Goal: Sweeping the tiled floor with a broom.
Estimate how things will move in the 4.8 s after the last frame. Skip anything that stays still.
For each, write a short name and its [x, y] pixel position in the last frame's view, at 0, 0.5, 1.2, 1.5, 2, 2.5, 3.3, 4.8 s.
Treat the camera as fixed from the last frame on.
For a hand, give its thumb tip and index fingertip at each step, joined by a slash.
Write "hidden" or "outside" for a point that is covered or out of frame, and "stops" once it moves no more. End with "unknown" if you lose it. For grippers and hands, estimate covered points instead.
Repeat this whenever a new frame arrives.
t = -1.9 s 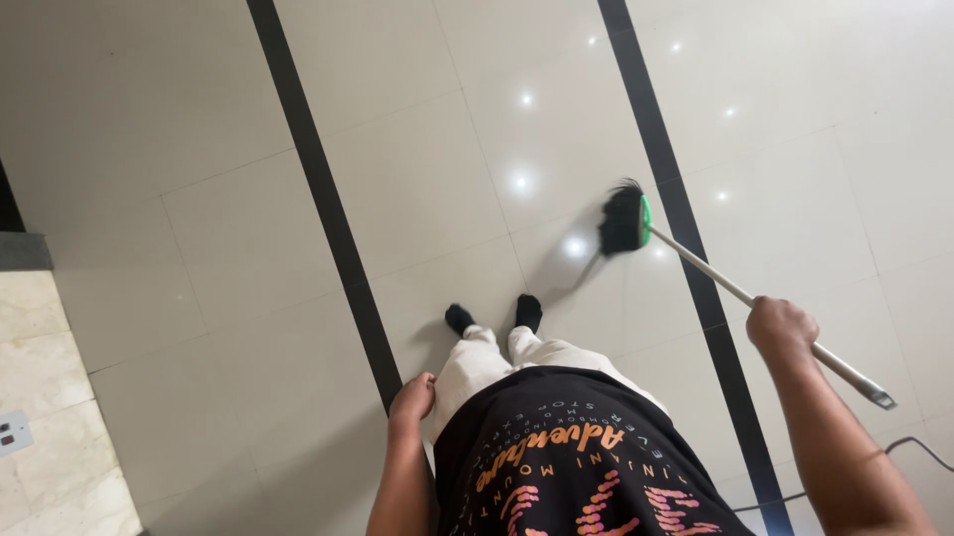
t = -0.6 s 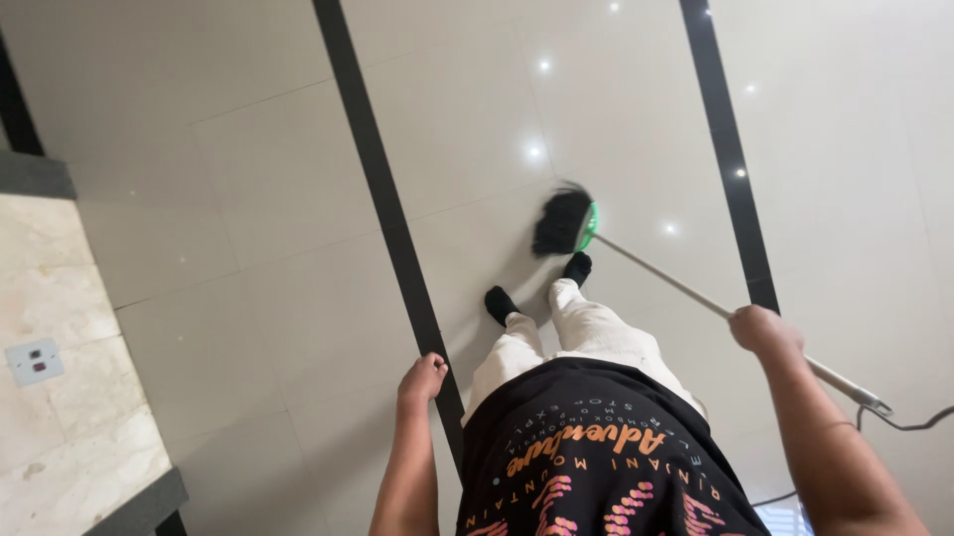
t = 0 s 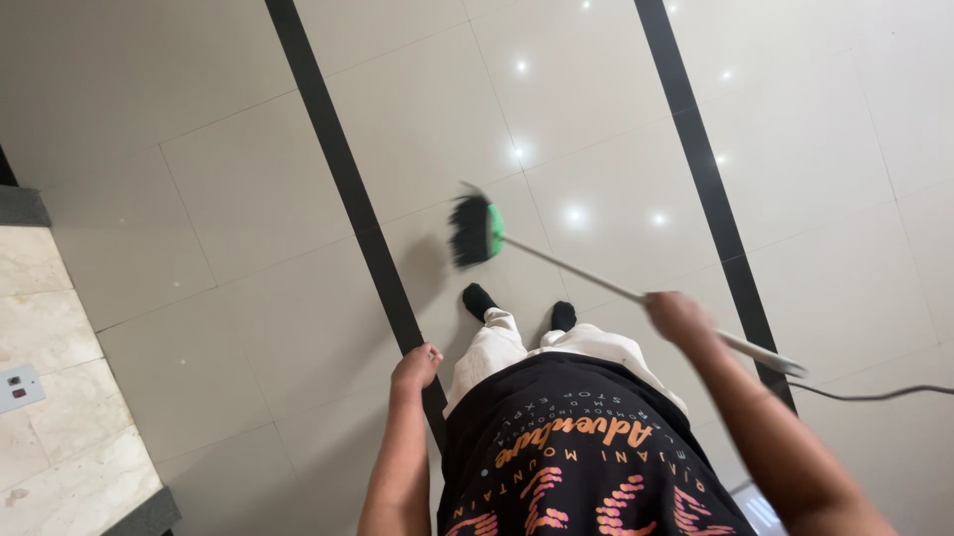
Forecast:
broom with green head and black bristles: [608, 284] [599, 289] [597, 282] [513, 287] [647, 268] [705, 253] [669, 271] [695, 238]
left hand: [440, 354]/[436, 356] [438, 367]/[433, 366] [445, 353]/[441, 353] [448, 364]/[443, 362] [455, 393]/[449, 394] [477, 350]/[468, 346] [448, 330]/[442, 328] [466, 276]/[459, 274]
right hand: [647, 307]/[651, 306] [643, 312]/[645, 313] [639, 300]/[640, 290] [554, 298]/[548, 292] [692, 286]/[701, 288] [754, 278]/[752, 271] [693, 317]/[692, 312] [730, 280]/[725, 266]

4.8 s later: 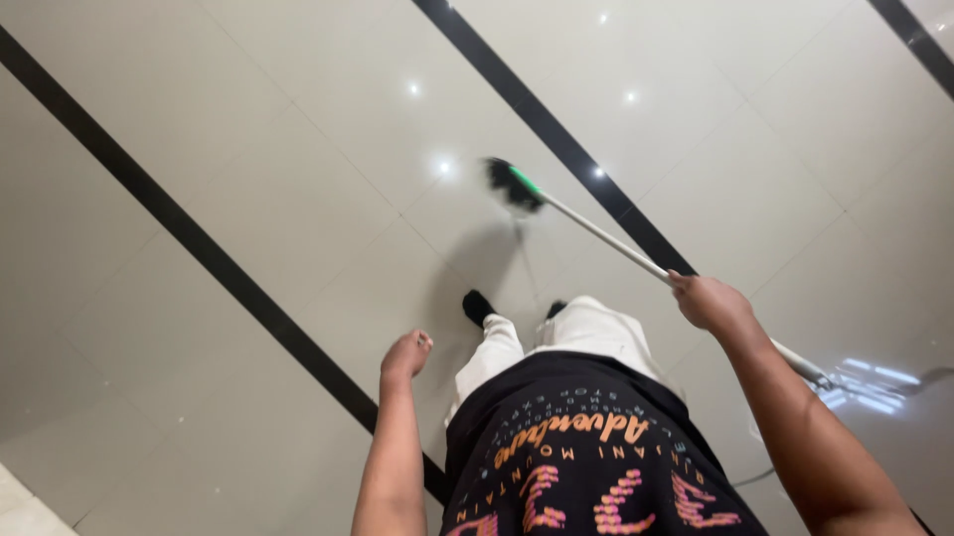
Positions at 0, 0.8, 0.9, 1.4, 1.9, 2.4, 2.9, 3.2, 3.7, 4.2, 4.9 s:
broom with green head and black bristles: [634, 256] [597, 265] [619, 257] [580, 261] [579, 251] [640, 244] [568, 325] [633, 315] [591, 313] [567, 345] [623, 308]
left hand: [431, 342]/[424, 341] [439, 394]/[433, 394] [438, 395]/[431, 395] [454, 362]/[449, 359] [439, 401]/[434, 400] [454, 385]/[448, 383] [451, 426]/[445, 426] [446, 429]/[439, 428] [443, 412]/[438, 409] [434, 413]/[432, 410] [445, 425]/[440, 422]
right hand: [675, 291]/[669, 276] [634, 301]/[632, 293] [655, 295]/[654, 285] [627, 295]/[622, 282] [612, 279]/[609, 270] [683, 285]/[676, 270] [639, 360]/[632, 350] [693, 359]/[687, 350] [650, 366]/[643, 347] [625, 384]/[620, 373] [674, 352]/[670, 339]

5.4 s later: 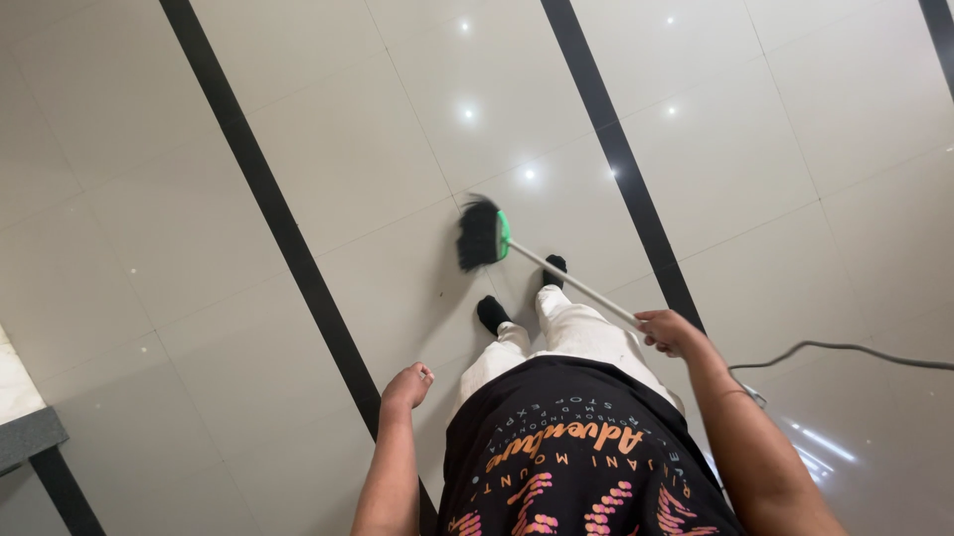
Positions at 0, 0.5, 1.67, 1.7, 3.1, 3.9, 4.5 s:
broom with green head and black bristles: [589, 292] [661, 276] [634, 223] [639, 222] [526, 226] [655, 233] [525, 286]
left hand: [431, 374]/[427, 375] [434, 345]/[430, 346] [422, 361]/[419, 361] [422, 359]/[420, 359] [459, 478]/[458, 479] [398, 363]/[395, 360] [401, 365]/[398, 364]
right hand: [639, 327]/[634, 318] [698, 318]/[692, 301] [669, 270]/[669, 263] [674, 268]/[674, 261] [555, 247]/[551, 240] [688, 285]/[684, 266] [571, 319]/[566, 310]

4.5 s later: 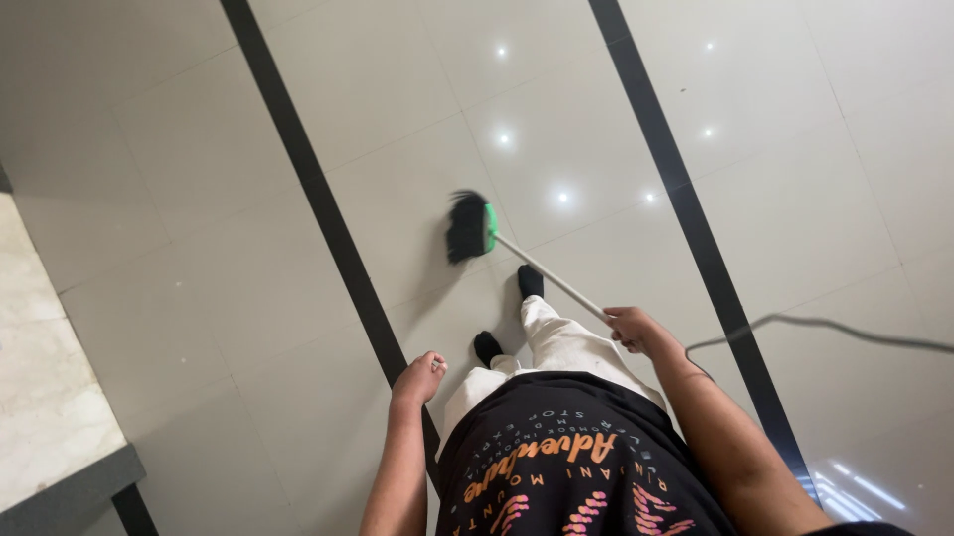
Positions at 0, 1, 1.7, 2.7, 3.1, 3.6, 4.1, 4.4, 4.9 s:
broom with green head and black bristles: [563, 286] [523, 302] [621, 287] [567, 300] [673, 266] [527, 312] [548, 307] [632, 293] [595, 298]
left hand: [443, 361]/[439, 359] [444, 360]/[440, 359] [437, 392]/[435, 394] [430, 423]/[427, 426] [465, 376]/[462, 377] [440, 401]/[438, 400] [428, 425]/[425, 422] [441, 418]/[439, 414] [472, 392]/[467, 392]
right hand: [610, 318]/[603, 310] [575, 329]/[568, 320] [661, 328]/[658, 318] [621, 323]/[613, 316] [720, 306]/[718, 292] [580, 336]/[570, 325] [598, 338]/[586, 324] [675, 325]/[670, 309] [646, 324]/[639, 311]

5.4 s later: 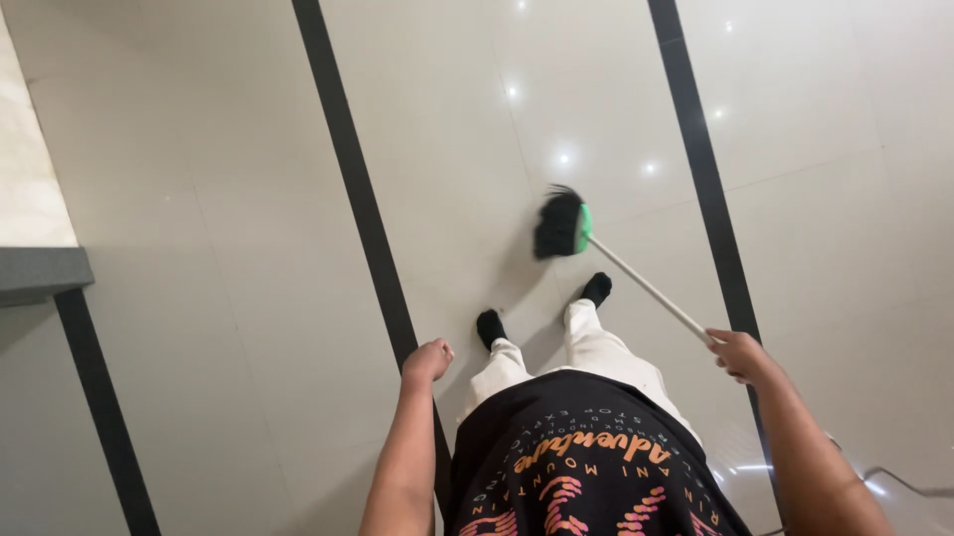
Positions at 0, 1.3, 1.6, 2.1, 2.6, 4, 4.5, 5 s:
broom with green head and black bristles: [663, 301] [640, 310] [708, 314] [587, 282] [632, 265] [674, 168] [635, 206] [618, 265]
left hand: [450, 345]/[444, 345] [467, 316]/[461, 316] [472, 305]/[465, 303] [465, 304]/[457, 302] [433, 332]/[426, 332] [440, 340]/[435, 343] [469, 315]/[463, 315] [456, 335]/[449, 336]
right hand: [704, 339]/[700, 327] [673, 348]/[671, 340] [724, 359]/[727, 342] [623, 325]/[620, 310] [664, 307]/[661, 298] [699, 210]/[697, 208] [702, 260]/[696, 251] [675, 304]/[667, 299]

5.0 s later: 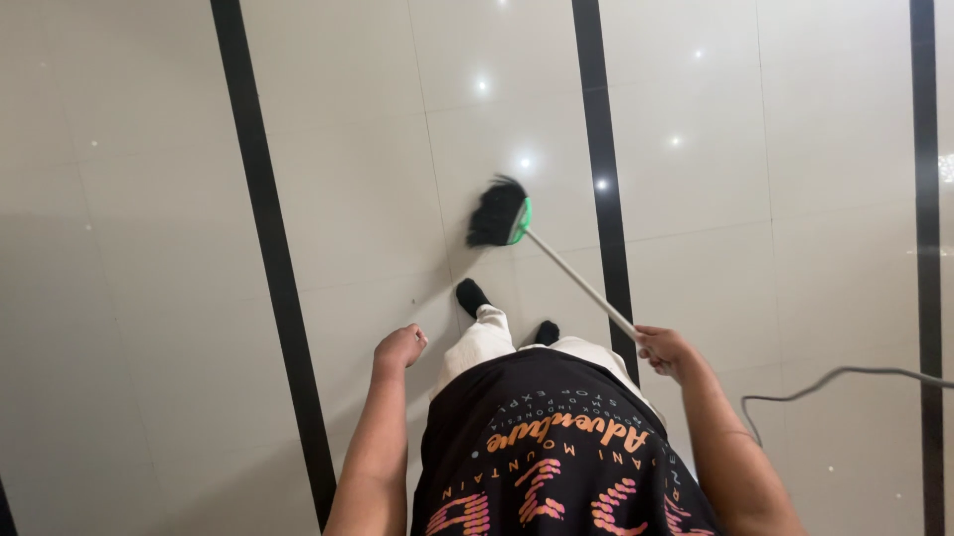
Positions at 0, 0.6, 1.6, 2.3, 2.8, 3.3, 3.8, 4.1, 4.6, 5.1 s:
broom with green head and black bristles: [592, 293] [592, 318] [616, 320] [532, 317] [615, 343] [539, 307] [441, 282] [498, 269] [637, 298] [595, 308]
left hand: [426, 340]/[420, 340] [407, 327]/[403, 325] [389, 350]/[384, 351] [395, 363]/[389, 361] [388, 365]/[383, 365] [397, 355]/[393, 352] [362, 369]/[359, 368] [347, 370]/[344, 373] [375, 315]/[372, 315] [383, 348]/[377, 347]
right hand: [639, 338]/[633, 332] [622, 369]/[625, 355] [639, 362]/[636, 359] [570, 351]/[568, 345] [646, 385]/[647, 374] [573, 346]/[573, 333] [465, 298]/[463, 292] [528, 298]/[525, 293] [653, 337]/[653, 333] [620, 350]/[623, 339]

